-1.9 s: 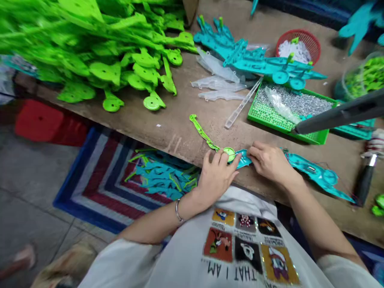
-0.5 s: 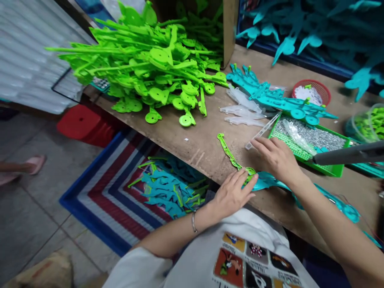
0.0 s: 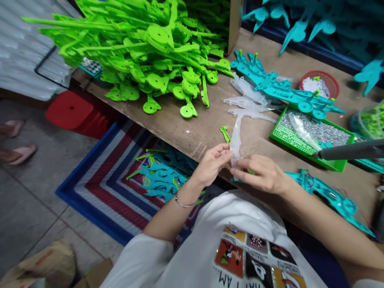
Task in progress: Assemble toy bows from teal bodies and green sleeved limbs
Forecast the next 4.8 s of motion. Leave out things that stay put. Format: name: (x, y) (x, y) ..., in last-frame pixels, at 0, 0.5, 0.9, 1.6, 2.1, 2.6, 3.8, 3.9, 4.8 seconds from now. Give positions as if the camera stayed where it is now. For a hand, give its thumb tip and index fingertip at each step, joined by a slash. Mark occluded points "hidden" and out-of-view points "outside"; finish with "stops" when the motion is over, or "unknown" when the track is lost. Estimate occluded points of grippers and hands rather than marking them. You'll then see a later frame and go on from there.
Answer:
green limb base half: (227, 136) (237, 152) (236, 150) (234, 150) (236, 151) (235, 149) (234, 148) (235, 150) hidden
translucent plastic sleeve: (236, 142) (231, 154) stops
green limb cover half: hidden hidden hidden hidden hidden hidden (225, 58) (233, 73) (228, 129)
left hand: (234, 152)/(236, 149) (240, 161)/(225, 146) (240, 163)/(219, 139) (238, 159)/(231, 140) (238, 158)/(231, 136) (238, 156)/(231, 135) (226, 58)/(230, 58) (230, 70)/(234, 71) (236, 146)/(247, 134)
right hand: (244, 175)/(230, 174) (259, 164)/(252, 155) (249, 171)/(245, 154) (244, 173)/(238, 158) (254, 167)/(241, 155) (244, 170)/(240, 159) (244, 166)/(241, 160) (244, 166)/(241, 160) (247, 160)/(250, 141)

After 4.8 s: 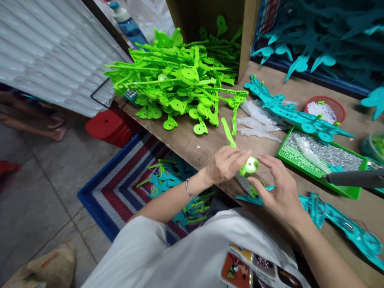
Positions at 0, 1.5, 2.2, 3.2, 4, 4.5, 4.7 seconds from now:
translucent plastic sleeve: (238, 173) (238, 173) (236, 177) (233, 177) (236, 180) (238, 182) (236, 179)
green limb cover half: (236, 149) (256, 164) (248, 164) (239, 173) (243, 176) (243, 176) (241, 171)
left hand: (242, 165)/(253, 154) (232, 155)/(237, 141) (230, 152)/(234, 150) (232, 152)/(233, 150) (235, 151)/(235, 149) (235, 160)/(238, 152) (235, 158)/(237, 152)
right hand: (252, 179)/(256, 161) (260, 175)/(258, 168) (255, 178)/(252, 170) (246, 186)/(242, 178) (233, 172)/(237, 173) (235, 170)/(239, 171) (240, 173)/(240, 163)

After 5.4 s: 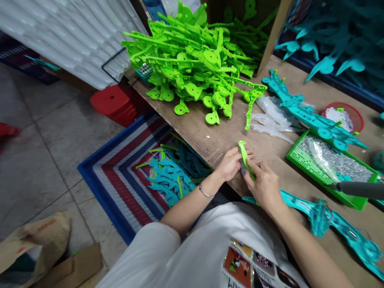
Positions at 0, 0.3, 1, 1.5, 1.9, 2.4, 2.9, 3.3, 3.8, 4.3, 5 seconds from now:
green limb cover half: (247, 165) (248, 165) (246, 159) (252, 172) (252, 171) (253, 169) (253, 170) (251, 169) (250, 168) (254, 171) (256, 171)
left hand: (248, 154)/(248, 148) (246, 158)/(247, 149) (248, 151)/(248, 149) (249, 151)/(247, 149) (249, 151)/(248, 148) (250, 151)/(248, 147) (251, 153)/(249, 148) (250, 155)/(248, 152) (246, 144)/(243, 145) (249, 145)/(245, 146) (254, 147)/(247, 147)
right hand: (248, 170)/(245, 160) (248, 170)/(245, 159) (248, 170)/(245, 158) (251, 165)/(249, 163) (246, 173)/(247, 172) (248, 174)/(255, 175) (248, 174)/(248, 174) (248, 174)/(246, 173) (248, 173)/(246, 173) (258, 185)/(256, 182) (258, 185)/(258, 184)

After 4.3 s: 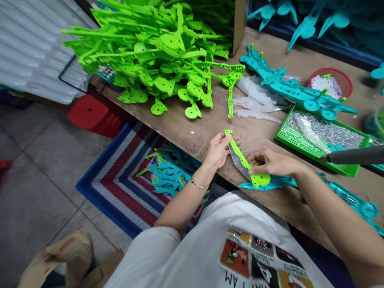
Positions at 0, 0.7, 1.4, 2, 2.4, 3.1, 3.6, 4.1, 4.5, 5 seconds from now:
translucent plastic sleeve: (238, 162) (239, 162) (241, 154) (245, 153) (250, 158) (253, 158) stops
green limb cover half: (243, 159) (244, 158) (248, 154) (252, 153) (255, 155) (258, 153) stops
grey electric screwdriver: (359, 156) (359, 156) (359, 156) (359, 156) (359, 156) outside (374, 133) (352, 124) outside (346, 194)
left hand: (234, 133)/(230, 135) (237, 134)/(232, 135) (264, 175)/(252, 158) (267, 168)/(260, 159) (261, 148)/(252, 148) (262, 144)/(253, 144) stops
right hand: (248, 172)/(247, 169) (248, 172)/(249, 171) (252, 170)/(248, 165) (256, 170)/(251, 164) (258, 169)/(255, 165) (348, 145)/(372, 132) (330, 118)/(336, 117) (313, 116)/(318, 116) (325, 136)/(335, 132) (282, 174)/(291, 171)

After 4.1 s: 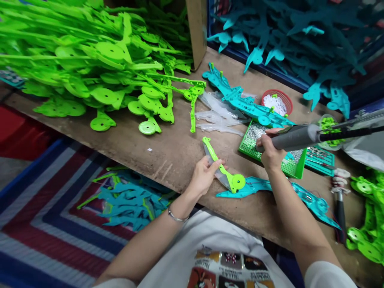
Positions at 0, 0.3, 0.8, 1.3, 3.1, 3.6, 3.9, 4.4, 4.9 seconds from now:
green limb cover half: (221, 167) (222, 168) (221, 168) (220, 166) (222, 167) (221, 166) (213, 157) (220, 167) (221, 167)
grey electric screwdriver: (292, 138) (320, 164) (292, 202) (319, 186) (274, 159) (286, 152) (293, 148) (303, 141) (292, 134)
left hand: (225, 160)/(219, 159) (225, 160)/(219, 160) (224, 161)/(219, 161) (223, 160)/(219, 160) (223, 160)/(219, 161) (223, 161)/(219, 162) (222, 161)/(218, 163) (214, 148)/(211, 149) (215, 147)/(209, 147)
right hand: (263, 134)/(267, 132) (268, 154)/(276, 149) (240, 191)/(247, 187) (262, 167)/(270, 155) (226, 159)/(230, 162) unknown

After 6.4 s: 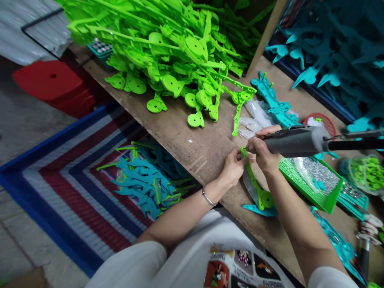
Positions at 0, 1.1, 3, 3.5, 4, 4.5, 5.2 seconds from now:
teal bow body: (313, 213) (313, 213) (313, 213) (313, 213) (313, 213) (327, 233) (312, 224)
translucent plastic sleeve: (248, 184) (250, 183) hidden hidden (249, 183) (251, 186) (238, 163)
green limb cover half: (253, 178) (254, 179) hidden hidden (254, 179) (257, 186) (242, 163)
grey electric screwdriver: (291, 142) (313, 150) (294, 136) (284, 133) (314, 153) (350, 177) (343, 186)
right hand: (254, 137)/(257, 136) (272, 142)/(279, 139) (257, 133)/(259, 135) (248, 137)/(253, 136) unknown

